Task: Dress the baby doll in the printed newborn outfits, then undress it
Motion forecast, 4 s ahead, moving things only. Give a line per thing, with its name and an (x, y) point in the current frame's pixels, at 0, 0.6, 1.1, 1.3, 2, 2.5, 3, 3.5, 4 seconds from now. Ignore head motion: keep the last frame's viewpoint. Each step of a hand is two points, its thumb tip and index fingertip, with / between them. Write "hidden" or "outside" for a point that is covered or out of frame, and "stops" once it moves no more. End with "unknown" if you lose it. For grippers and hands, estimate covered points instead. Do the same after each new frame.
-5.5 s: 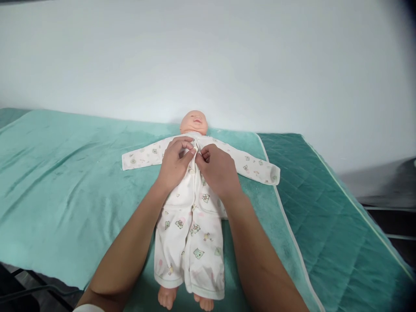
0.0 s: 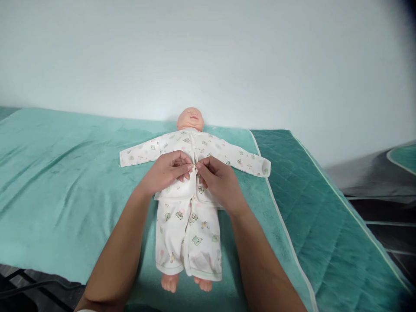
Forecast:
left hand: (197, 165)/(192, 168) (195, 167)/(194, 169) (197, 166)/(191, 169) (198, 166)/(190, 170) (192, 169)/(191, 167) (190, 168)/(191, 168) (176, 149)/(175, 151) (162, 148)/(168, 145) (146, 164)/(139, 147)
right hand: (197, 163)/(198, 174) (199, 162)/(199, 169) (197, 165)/(198, 170) (196, 168)/(197, 169) (198, 172)/(197, 167) (197, 168)/(200, 166) (214, 158)/(214, 158) (210, 163)/(204, 161) (235, 164)/(240, 153)

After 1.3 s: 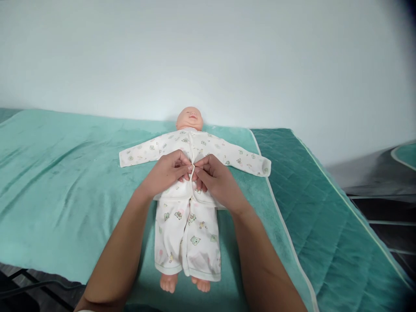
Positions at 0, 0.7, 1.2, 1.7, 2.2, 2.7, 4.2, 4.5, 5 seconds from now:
white bear-print baby romper: (187, 224) (187, 224) (187, 224) (187, 224) (187, 224) (187, 224) (186, 224) (183, 222) (186, 216)
left hand: (196, 166)/(188, 169) (190, 169)/(189, 167) (189, 168)/(189, 168) (174, 149)/(174, 151) (161, 148)/(167, 145) (145, 164)/(138, 147) (155, 203)/(156, 202) (155, 254)/(160, 246) (157, 268)/(161, 268)
right hand: (195, 168)/(196, 169) (196, 172)/(196, 167) (195, 168)/(199, 165) (212, 157)/(213, 158) (209, 162)/(202, 160) (235, 163)/(240, 153) (198, 219)/(188, 203) (190, 250)/(185, 249) (181, 266)/(180, 273)

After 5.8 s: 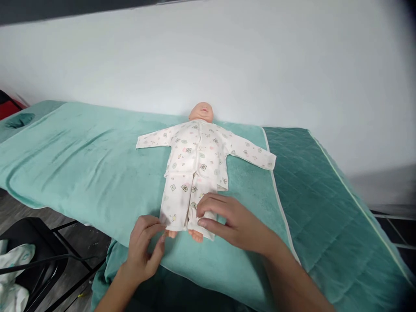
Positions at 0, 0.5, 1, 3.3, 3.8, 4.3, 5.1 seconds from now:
white bear-print baby romper: (190, 195) (192, 190) (191, 191) (192, 172) stops
white teal-print baby outfit: (13, 275) (13, 275) (13, 275) hidden (129, 256) (235, 205) (289, 195)
left hand: (162, 235)/(167, 227) (189, 236)/(204, 225) (184, 231)/(196, 227) unknown
right hand: (198, 220)/(200, 221) (200, 221)/(203, 228) (199, 245)/(213, 237) (243, 207)/(236, 204) outside/(165, 207) (237, 225)/(250, 188) (241, 173)/(248, 154)

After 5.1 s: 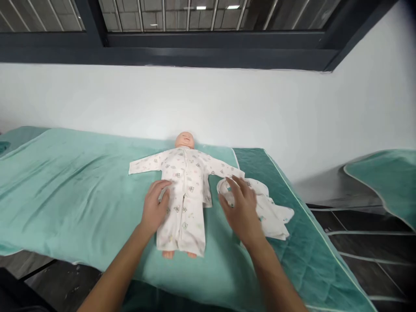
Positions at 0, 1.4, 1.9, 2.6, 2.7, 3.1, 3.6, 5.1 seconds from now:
left hand: (168, 190)/(173, 184) (187, 154)/(191, 151) (186, 155)/(188, 150) (188, 158)/(190, 158) (188, 158)/(190, 158) (187, 162)/(189, 160) (187, 159)/(190, 162) (185, 173)/(185, 175)
right hand: (221, 193)/(225, 178) (192, 156)/(191, 153) (193, 155)/(192, 152) (195, 154)/(189, 158) (194, 154)/(188, 158) (195, 154)/(190, 159) (200, 152)/(196, 159) (193, 174)/(195, 179)

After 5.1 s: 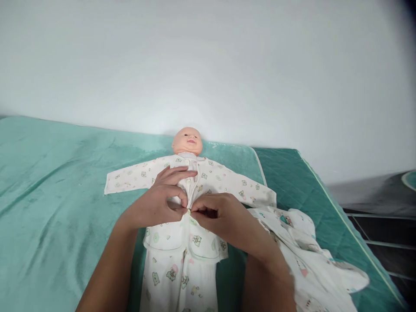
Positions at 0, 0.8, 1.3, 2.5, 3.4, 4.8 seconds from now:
white printed baby jacket: (188, 206) (189, 208) (217, 193) (226, 190) (226, 204) (142, 203)
left hand: (183, 209)/(184, 215) (187, 200)/(192, 196) (187, 184)/(184, 182) (142, 168)/(150, 158) (147, 174)/(157, 160) (141, 169)/(146, 158)
right hand: (197, 212)/(201, 225) (189, 204)/(202, 215) (230, 171)/(232, 180) (243, 181)/(238, 163) (217, 176)/(212, 166) (146, 171)/(145, 165)

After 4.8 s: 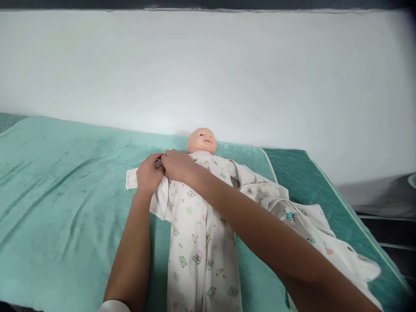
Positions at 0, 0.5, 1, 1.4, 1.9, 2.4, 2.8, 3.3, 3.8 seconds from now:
white printed baby jacket: (162, 198) (166, 193) (170, 195) (168, 197) (163, 197) (239, 200) (239, 203) (241, 195) (240, 193)
white bear-print baby romper: (202, 231) (212, 232) (213, 228) (209, 230) (209, 228) (209, 228) (209, 228) (206, 233) (204, 232)
baby doll: (202, 214) (212, 214) (214, 212) (209, 212) (206, 208) (206, 208) (204, 211) (198, 208) (196, 210)
left hand: (161, 166)/(165, 155) (153, 167)/(165, 161) (154, 172)/(163, 163) (168, 169)/(167, 163) (161, 170)/(160, 164) (209, 173)/(215, 167) (244, 174)/(241, 174) (236, 172)/(234, 171) (233, 167)/(235, 166)
right hand: (166, 167)/(164, 162) (178, 165)/(177, 161) (183, 161)/(181, 158) (180, 162)/(176, 158) (235, 171)/(234, 163) (245, 170)/(241, 166) (243, 176)/(240, 168) (252, 175)/(246, 166) (260, 174)/(254, 165)

